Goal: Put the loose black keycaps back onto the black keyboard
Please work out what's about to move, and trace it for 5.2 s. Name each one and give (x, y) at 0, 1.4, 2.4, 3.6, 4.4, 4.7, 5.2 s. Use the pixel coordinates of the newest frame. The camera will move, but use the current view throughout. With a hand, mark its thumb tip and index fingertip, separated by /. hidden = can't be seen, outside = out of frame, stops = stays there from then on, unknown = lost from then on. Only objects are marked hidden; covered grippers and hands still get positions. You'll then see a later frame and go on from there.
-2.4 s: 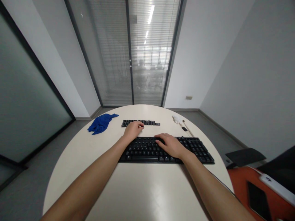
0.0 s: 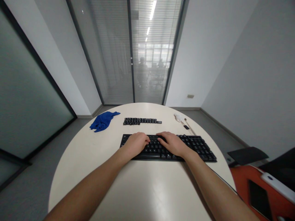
black keycap: (139, 123) (139, 123) (139, 123) (139, 124) (139, 129) (142, 131) (144, 137)
left hand: (147, 142)/(150, 143) (143, 143)/(146, 147) (143, 146)/(147, 150) (137, 129)/(140, 121) (137, 130)/(140, 131) (142, 131)/(143, 130) (143, 140)/(144, 138)
right hand: (158, 139)/(156, 135) (158, 139)/(156, 136) (158, 139)/(156, 136) (158, 138)/(156, 135) (158, 138)/(156, 135) (158, 138)/(156, 135) (151, 144)/(147, 142)

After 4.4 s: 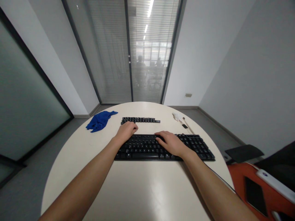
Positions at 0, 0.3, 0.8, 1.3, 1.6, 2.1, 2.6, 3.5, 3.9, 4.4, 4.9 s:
black keycap: (136, 128) (140, 131) (141, 137) (144, 142) (143, 142) (143, 143) (143, 142) (142, 143) (142, 144) hidden hidden
left hand: (135, 129)/(138, 130) (140, 131)/(141, 130) (141, 140)/(142, 138) (144, 142)/(143, 142) (143, 142)/(143, 143) (140, 142)/(143, 143) (141, 140)/(144, 142) (141, 140)/(140, 133) (141, 141)/(141, 133) (132, 127)/(134, 124) (134, 124)/(136, 124)
right hand: (156, 138)/(154, 135) (156, 138)/(154, 135) (150, 144)/(145, 142) (150, 145)/(146, 143) (150, 145)/(146, 142) (150, 145)/(145, 143) (148, 150)/(142, 144) (147, 160)/(141, 145) (147, 160)/(141, 145) (148, 149)/(144, 143) (149, 148)/(144, 144)

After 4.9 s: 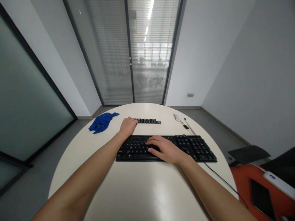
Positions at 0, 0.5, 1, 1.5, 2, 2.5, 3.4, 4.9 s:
black keycap: (136, 124) (141, 132) (138, 141) (139, 143) stops
left hand: (135, 125)/(137, 125) (140, 132)/(142, 131) (138, 141)/(141, 141) (137, 143)/(140, 143) (138, 143)/(141, 142) (138, 143)/(142, 142) (139, 141)/(142, 142) (137, 140)/(136, 134)
right hand: (149, 149)/(145, 145) (149, 150)/(145, 145) (149, 150)/(144, 145) (149, 149)/(144, 145) (149, 150)/(144, 145) (149, 149)/(144, 145) (144, 155)/(139, 145) (141, 161)/(139, 146)

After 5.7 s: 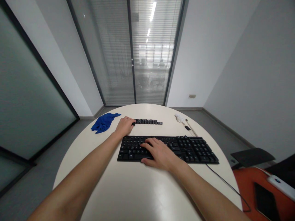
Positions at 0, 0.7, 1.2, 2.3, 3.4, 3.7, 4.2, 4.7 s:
black keycap: (134, 124) (138, 129) (136, 140) (137, 144) stops
left hand: (133, 126)/(137, 123) (137, 130)/(140, 129) (137, 142)/(137, 139) (135, 145)/(138, 143) stops

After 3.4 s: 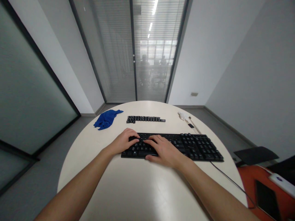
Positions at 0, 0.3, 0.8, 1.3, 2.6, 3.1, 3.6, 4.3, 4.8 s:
right hand: (146, 158)/(144, 142) (146, 158)/(143, 141) (149, 156)/(148, 139) (149, 156)/(147, 140) (147, 145)/(146, 142) (147, 146)/(145, 142) (144, 151)/(142, 139) stops

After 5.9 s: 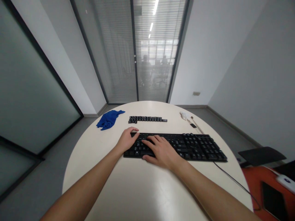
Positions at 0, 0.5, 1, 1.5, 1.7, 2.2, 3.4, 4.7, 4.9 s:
black keyboard: (173, 146) (173, 146) (176, 147) (180, 148) stops
black keycap: (136, 122) (136, 122) (137, 122) (140, 124) (143, 132) (144, 140) stops
left hand: (138, 133)/(139, 131) (135, 125)/(139, 121) (136, 123)/(140, 121) (139, 125)/(141, 122) (142, 135)/(144, 131) (143, 141)/(147, 138) (143, 142)/(148, 138) (144, 139)/(145, 136) (143, 138)/(144, 134)
right hand: (144, 157)/(142, 141) (144, 157)/(142, 141) (147, 158)/(145, 142) (152, 160)/(148, 142) (152, 160)/(149, 142) (152, 160)/(149, 142) (152, 159)/(147, 141) stops

